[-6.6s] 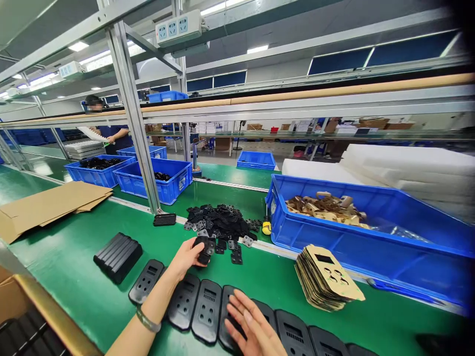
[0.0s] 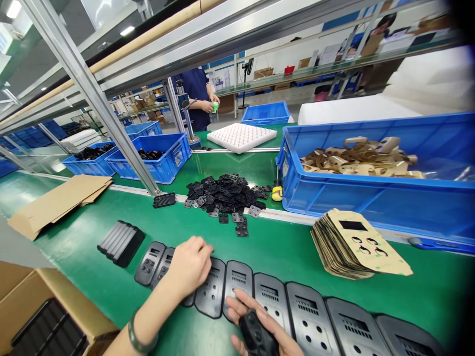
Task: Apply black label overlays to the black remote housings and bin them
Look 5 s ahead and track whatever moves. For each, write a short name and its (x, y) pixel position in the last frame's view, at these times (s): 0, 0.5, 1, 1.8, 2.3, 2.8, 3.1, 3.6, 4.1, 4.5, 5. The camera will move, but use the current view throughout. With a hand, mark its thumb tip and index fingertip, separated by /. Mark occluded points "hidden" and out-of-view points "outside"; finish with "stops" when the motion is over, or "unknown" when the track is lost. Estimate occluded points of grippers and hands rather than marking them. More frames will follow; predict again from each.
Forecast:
handful of black button pads: hidden (256, 338) (254, 339) (264, 340) (278, 344) (292, 349) (301, 352) outside stops
black button pad: (242, 228) (242, 228) (242, 228) (242, 228) (242, 228) (243, 225) (232, 246) (246, 314) (240, 298) (240, 295) (237, 295)
left hand: (208, 255)/(212, 254) (208, 297)/(218, 285) (205, 296)/(215, 285) (185, 289)/(190, 281) (207, 292)/(213, 286) (240, 234)/(241, 228) (233, 252)/(232, 244) (244, 327)/(258, 302) (239, 305)/(246, 298) (244, 304)/(244, 299) (239, 220)/(240, 215)

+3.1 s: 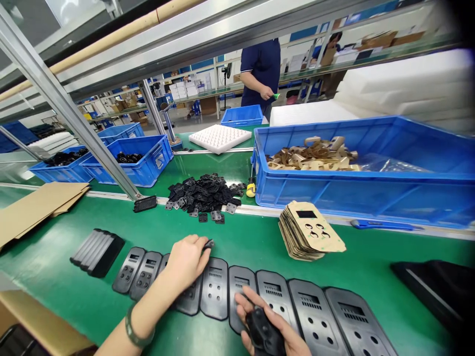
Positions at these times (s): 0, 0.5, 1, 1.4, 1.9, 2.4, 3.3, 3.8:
black button pad: (209, 243) (219, 306) (215, 292) (216, 289) (214, 289) (214, 289) (214, 289) hidden
black button pad: hidden hidden hidden hidden (220, 217) (218, 218) (217, 241) (240, 305)
black button pad: hidden hidden hidden hidden hidden hidden (240, 233) (281, 309)
left hand: (209, 249)/(209, 242) (218, 318)/(230, 293) (214, 299)/(221, 291) (219, 297)/(219, 293) (216, 219)/(218, 213) (217, 216)/(216, 211) (212, 249)/(211, 248) (237, 305)/(241, 294)
right hand: (262, 303)/(248, 288) (263, 302)/(250, 287) (264, 304)/(250, 289) (263, 305)/(250, 289) (264, 304)/(252, 289) (259, 281)/(249, 270) (242, 233)/(242, 233) (299, 320)/(286, 309)

